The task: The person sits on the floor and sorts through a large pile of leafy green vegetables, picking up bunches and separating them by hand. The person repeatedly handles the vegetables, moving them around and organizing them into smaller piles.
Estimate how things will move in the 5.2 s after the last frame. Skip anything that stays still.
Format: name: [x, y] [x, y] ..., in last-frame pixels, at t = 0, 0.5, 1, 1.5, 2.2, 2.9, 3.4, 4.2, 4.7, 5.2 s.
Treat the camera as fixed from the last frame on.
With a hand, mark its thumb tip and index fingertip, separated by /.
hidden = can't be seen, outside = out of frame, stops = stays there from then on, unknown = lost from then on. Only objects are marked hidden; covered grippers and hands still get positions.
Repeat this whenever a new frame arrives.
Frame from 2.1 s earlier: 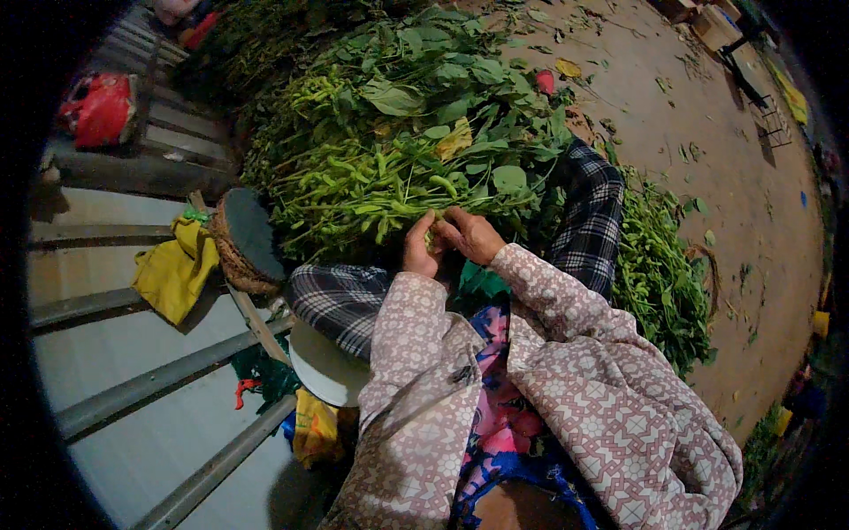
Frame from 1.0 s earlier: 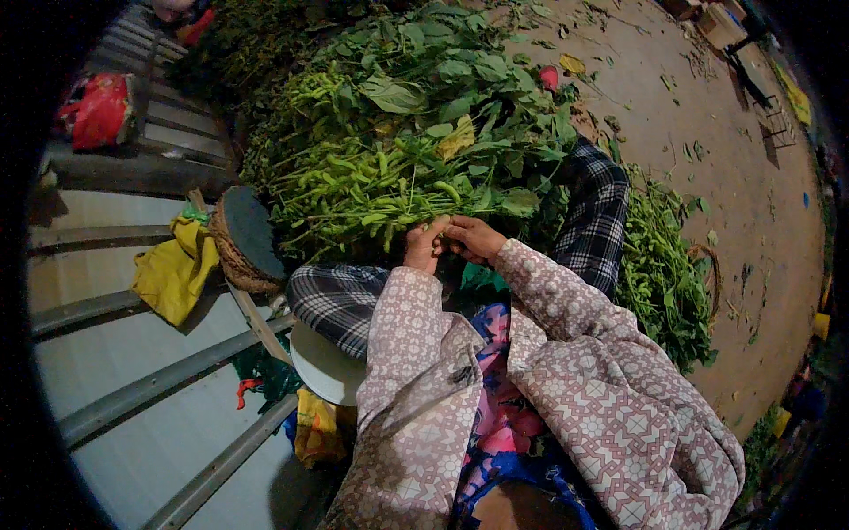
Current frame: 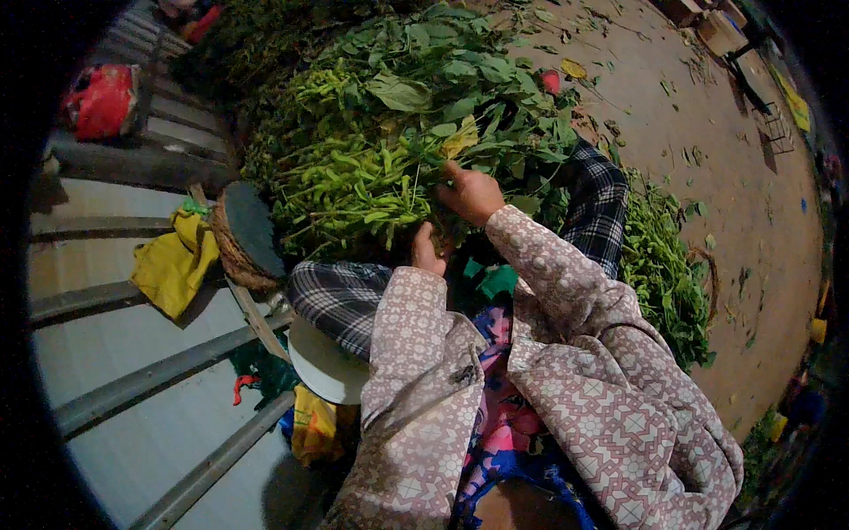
leafy soybean stalk with pods: [435, 208] [448, 206] [449, 209] [451, 208] [450, 210] [444, 208] [440, 209] [440, 211] [411, 217] [420, 215]
handful of green soybeans: [443, 239] [451, 238] [459, 237] [461, 240] [464, 243] hidden hidden hidden [329, 351] hidden
left hand: [425, 222]/[440, 217] [456, 216]/[468, 216] [460, 211]/[463, 218] [461, 213]/[463, 219] [461, 218]/[468, 220] [464, 223]/[468, 220] [456, 219]/[466, 216] [460, 227]/[471, 222] [316, 336]/[321, 327] [274, 330]/[287, 334]
right hand: [444, 191]/[452, 175] [479, 233]/[478, 215] [480, 229]/[477, 229] [476, 226]/[473, 233] [477, 224]/[477, 226] [462, 210]/[467, 211] [464, 209]/[468, 210] [452, 203]/[461, 197] [392, 203]/[396, 195] [430, 205]/[434, 200]

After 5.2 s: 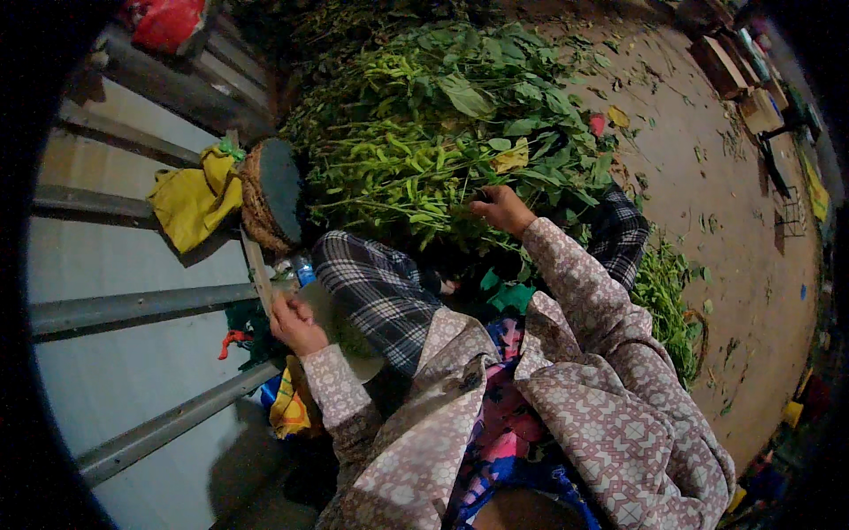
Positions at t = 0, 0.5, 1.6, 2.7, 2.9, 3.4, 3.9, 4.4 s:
leafy soybean stalk with pods: [456, 216] [458, 213] [461, 185] [453, 184] [458, 183] [455, 189] stops
left hand: [285, 291]/[297, 299] [448, 223]/[459, 222] [465, 198]/[467, 202] [443, 199]/[464, 201] [445, 198]/[461, 201] [451, 197]/[459, 202] stops
right hand: [469, 209]/[472, 205] [472, 227]/[473, 219] [476, 210]/[472, 218] [464, 194]/[470, 184] [471, 204]/[475, 195] [462, 221]/[462, 210] [462, 222]/[473, 217] [465, 220]/[470, 218]

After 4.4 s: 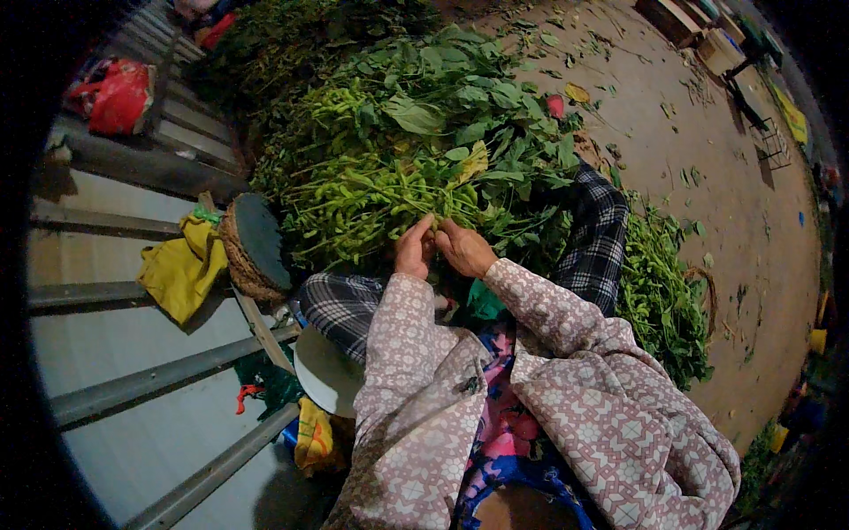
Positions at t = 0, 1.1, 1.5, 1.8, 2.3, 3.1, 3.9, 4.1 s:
leafy soybean stalk with pods: [428, 207] [433, 207] [432, 210] [439, 211] [441, 216] [445, 216] [429, 215] [429, 214]
left hand: [425, 217]/[429, 223] [426, 224]/[434, 228] [421, 226]/[433, 225] [428, 229]/[431, 235] [439, 231]/[445, 231] [444, 231]/[448, 236] stops
right hand: [439, 236]/[445, 232] [446, 218]/[450, 228] [446, 211]/[453, 205] [456, 227]/[459, 224] [454, 229]/[458, 228] [457, 235]/[454, 246] [428, 203]/[435, 193] [442, 202]/[446, 188]

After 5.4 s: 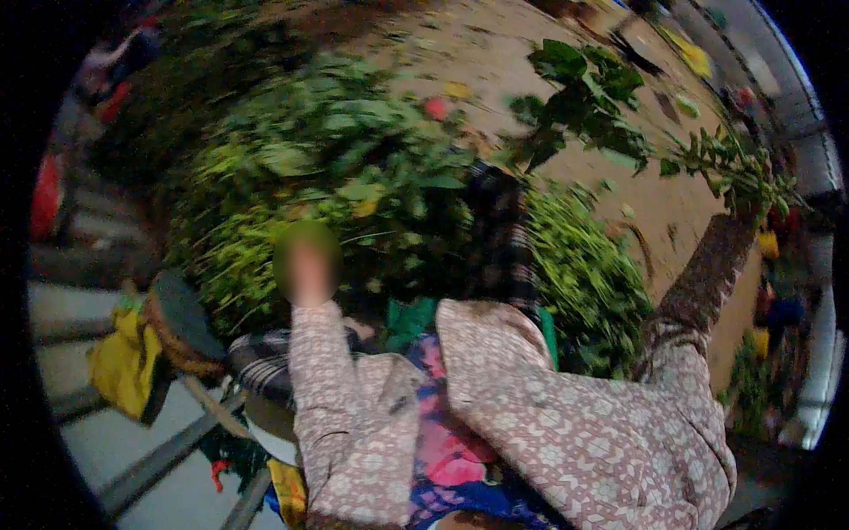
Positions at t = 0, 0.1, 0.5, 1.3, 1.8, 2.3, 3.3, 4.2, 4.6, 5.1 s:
leafy soybean stalk with pods: [657, 135] [699, 184] hidden hidden hidden hidden hidden hidden hidden hidden
long-stemmed soybean stalk with pods: hidden hidden hidden [309, 234] [314, 164] [347, 232] [350, 239] [344, 237] [346, 237] [357, 235]
left hand: [323, 245]/[316, 237] [318, 245]/[311, 234] [296, 265]/[293, 249] [273, 428]/[286, 426] [226, 360]/[247, 367] [342, 256]/[354, 255] [346, 263]/[354, 270] [353, 283]/[363, 276] [371, 282]/[383, 278] [352, 275]/[362, 277]
right hand: [690, 150]/[696, 144] [721, 176]/[729, 171] [652, 224]/[656, 220] [314, 245]/[316, 231] [316, 142]/[327, 138] [355, 251]/[365, 248] [368, 275]/[369, 285] [330, 258]/[334, 245] [351, 253]/[353, 244] [369, 282]/[372, 282]

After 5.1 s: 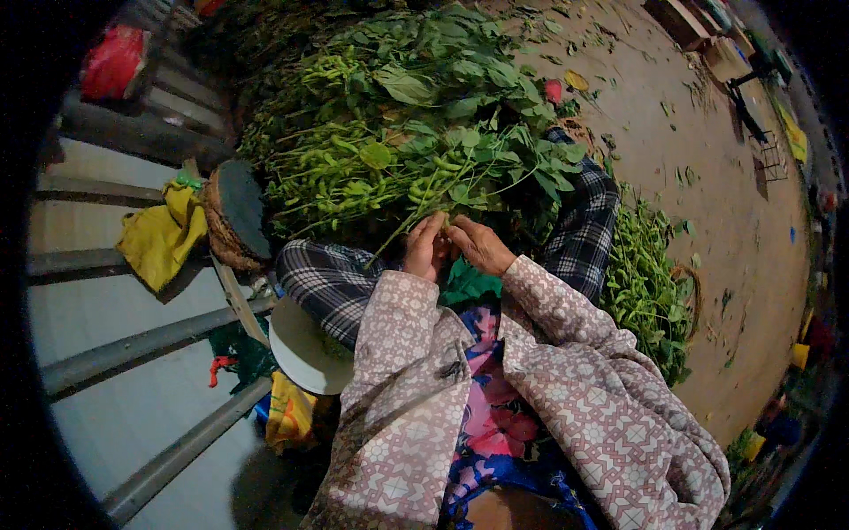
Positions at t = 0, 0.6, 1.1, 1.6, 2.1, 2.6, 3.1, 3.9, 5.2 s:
left hand: [436, 217]/[444, 222] [437, 222]/[441, 226] [406, 227]/[424, 216] [418, 225]/[428, 223] [458, 243]/[460, 238] [450, 229]/[456, 232] [453, 236]/[460, 235] [429, 212]/[441, 208] [457, 197]/[465, 198]
right hand: [451, 230]/[453, 231] [453, 232]/[451, 244] [449, 215]/[447, 210] [447, 224]/[448, 218] [460, 240]/[467, 234] [468, 242]/[462, 244] [466, 244]/[464, 255] [454, 164]/[463, 156] [477, 191]/[482, 187]

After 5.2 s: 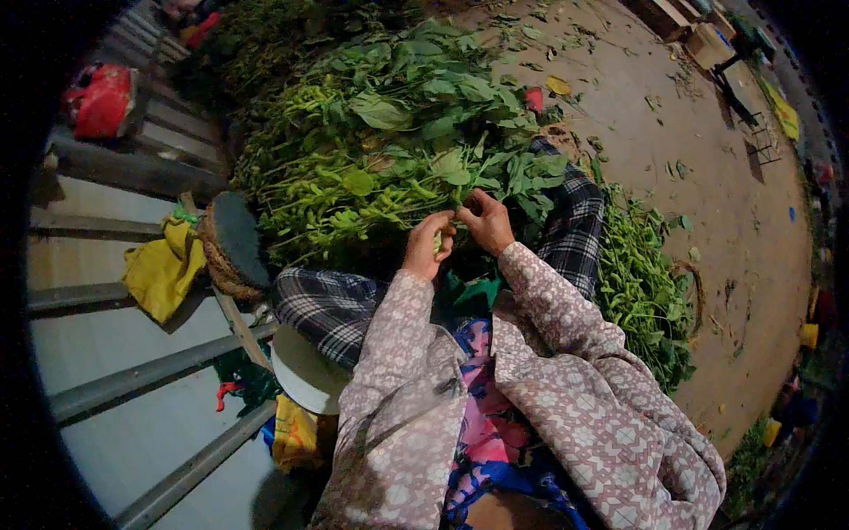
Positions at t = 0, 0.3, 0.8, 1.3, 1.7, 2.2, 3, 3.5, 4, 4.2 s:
left hand: [440, 217]/[449, 217] [444, 201]/[453, 203] [439, 197]/[439, 205] [441, 201]/[436, 214] [441, 200]/[441, 209] [447, 205]/[448, 210] [435, 208]/[445, 203] [445, 217]/[450, 209] [442, 210]/[448, 213] [449, 208]/[451, 214]
right hand: [461, 209]/[465, 204] [457, 219]/[462, 212] [450, 215]/[445, 215] [451, 215]/[449, 223] [459, 215]/[454, 226] [451, 214]/[448, 224] [461, 202]/[468, 201] [460, 222]/[466, 205] [456, 226]/[459, 212] [458, 224]/[461, 217]

